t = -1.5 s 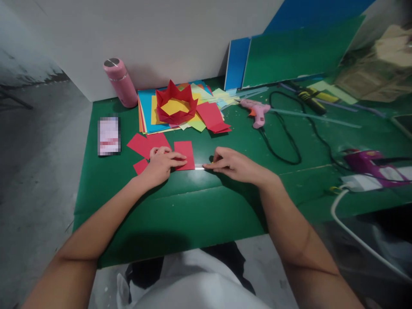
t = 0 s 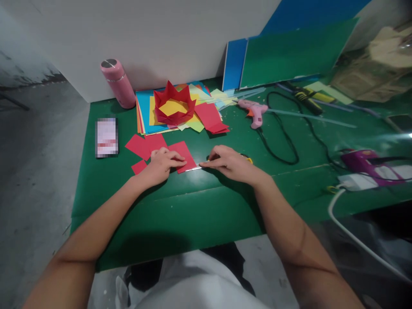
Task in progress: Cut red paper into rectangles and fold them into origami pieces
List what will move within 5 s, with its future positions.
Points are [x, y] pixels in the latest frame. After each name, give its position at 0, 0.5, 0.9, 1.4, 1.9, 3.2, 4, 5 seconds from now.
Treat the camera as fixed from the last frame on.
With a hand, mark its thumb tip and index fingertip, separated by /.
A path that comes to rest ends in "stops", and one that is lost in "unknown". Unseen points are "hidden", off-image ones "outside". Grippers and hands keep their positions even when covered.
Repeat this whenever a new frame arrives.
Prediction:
yellow utility knife: [216, 164] [215, 166] [216, 167] [222, 152] stops
red paper rectangle: [182, 157] [182, 157] [183, 157] [182, 155] [185, 156] [161, 144] stops
red paper rectangle: [208, 116] [208, 116] [208, 116] [208, 116] [208, 116] [210, 117] [222, 126] [192, 152]
left hand: [171, 160]/[186, 165] [170, 161]/[186, 165] [174, 162]/[185, 165] [184, 168]/[188, 156] [182, 167]/[191, 160] [158, 165]/[151, 169] [177, 167]/[177, 155] [191, 172]/[186, 152]
right hand: [210, 164]/[198, 166] [209, 166]/[197, 168] [213, 165]/[202, 167] [217, 151]/[207, 144] [199, 167]/[186, 156] [216, 144]/[210, 134] [224, 138]/[221, 135] [193, 168]/[190, 166]

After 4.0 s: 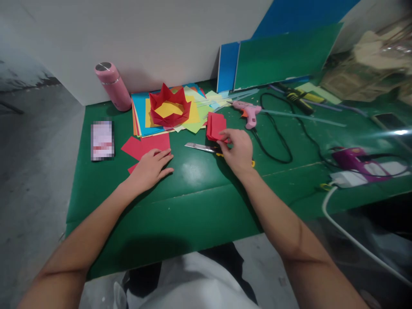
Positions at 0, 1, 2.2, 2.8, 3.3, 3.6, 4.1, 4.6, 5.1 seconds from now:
red paper rectangle: [218, 127] [189, 153] [183, 150] [182, 153] [181, 153] [183, 151] [187, 151] [188, 149] [171, 149]
left hand: [174, 169]/[174, 157] [188, 173]/[182, 153] [188, 166]/[182, 160] [191, 169]/[185, 163] [188, 167]/[182, 164] [190, 168]/[184, 163] [189, 169]/[181, 169] [183, 166]/[173, 153] [171, 161]/[171, 154]
right hand: [219, 139]/[217, 136] [189, 170]/[187, 167] [186, 165]/[193, 167] [186, 167]/[191, 169] [186, 170]/[189, 170] [186, 167]/[191, 169] [186, 168]/[189, 169] [191, 165]/[191, 168] [210, 152]/[211, 151]

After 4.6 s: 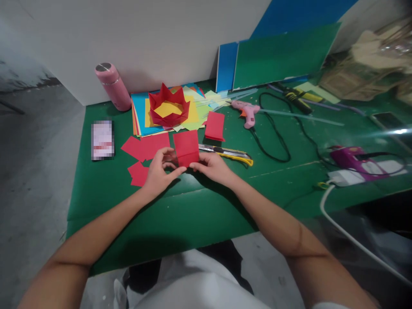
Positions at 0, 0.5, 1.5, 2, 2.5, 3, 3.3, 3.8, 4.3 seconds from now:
yellow utility knife: [220, 152] [218, 152] [212, 156] [208, 156] [208, 156] [208, 157] [206, 158] [210, 159] [202, 161]
red paper rectangle: [187, 149] [170, 148] [173, 152] stops
left hand: [182, 165]/[173, 152] [171, 160]/[170, 153] [175, 162]/[176, 159] [173, 161]/[180, 158] [167, 161]/[178, 159] [163, 162]/[178, 159] stops
right hand: [190, 164]/[190, 167] [209, 151]/[210, 150] [206, 156]/[198, 154] [203, 156]/[192, 157] [202, 156]/[191, 157] [202, 158]/[192, 159] [201, 159]/[190, 161] [206, 158]/[195, 158] [197, 161]/[186, 162]

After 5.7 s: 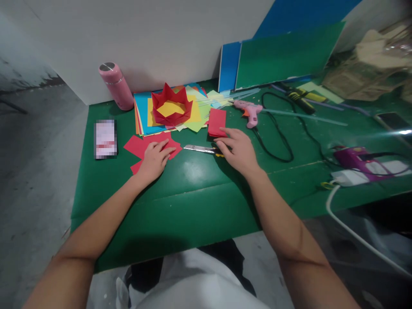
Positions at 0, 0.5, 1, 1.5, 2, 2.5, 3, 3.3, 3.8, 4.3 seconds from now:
red paper rectangle: [170, 148] [163, 141] stops
red paper rectangle: [217, 122] [220, 125] [220, 126] [223, 130] [182, 145] [190, 142] [186, 149] stops
left hand: [168, 153]/[174, 149] [159, 150]/[165, 151] [145, 170]/[139, 173] [177, 161]/[178, 146] [182, 161]/[184, 150] [185, 161]/[181, 158] [185, 160]/[175, 156] [187, 161]/[176, 150] [188, 161]/[183, 156] [191, 162]/[181, 159]
right hand: [218, 142]/[213, 142] [228, 140]/[216, 138] [226, 137]/[217, 133] [224, 136]/[219, 132] [198, 159]/[189, 160] [192, 158]/[198, 155] [190, 161]/[196, 146] [191, 160]/[200, 146] [190, 159]/[193, 159] [190, 159]/[193, 160]

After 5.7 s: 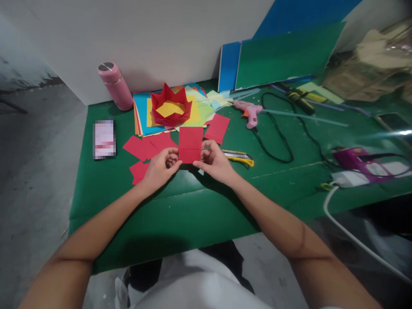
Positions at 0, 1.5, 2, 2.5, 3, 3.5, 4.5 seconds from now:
yellow utility knife: [224, 154] [217, 154] [215, 155] [213, 154] [211, 155] [212, 157] [219, 149]
red paper rectangle: [191, 145] [182, 153] stops
left hand: [181, 162]/[178, 154] [183, 164]/[183, 163] stops
right hand: [192, 164]/[200, 149] [211, 154]/[204, 150] [210, 156]/[200, 155] [206, 157]/[196, 156] [207, 156]/[196, 158] [207, 158]/[196, 161] [214, 149]/[204, 142]

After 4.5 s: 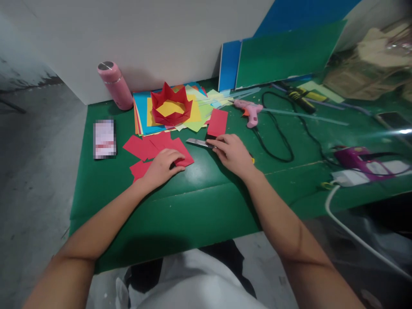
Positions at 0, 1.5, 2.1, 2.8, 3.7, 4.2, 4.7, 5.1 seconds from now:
red paper rectangle: [181, 152] [171, 140] stops
red paper rectangle: [218, 123] [219, 123] [181, 148] [190, 147] [189, 149] [189, 150] [192, 152] [189, 151]
left hand: [187, 167]/[185, 160] [184, 172]/[187, 163] [190, 170]/[171, 133] [187, 161]/[172, 140] [190, 165]/[179, 146] [191, 166]/[180, 149] [193, 169]/[188, 156] [191, 168]/[184, 151]
right hand: [214, 148]/[205, 142] [224, 137]/[219, 137] [199, 157]/[194, 158] [190, 165]/[191, 161] [189, 166]/[191, 167] [189, 167]/[191, 167] [189, 172]/[187, 169] [191, 171]/[191, 169]

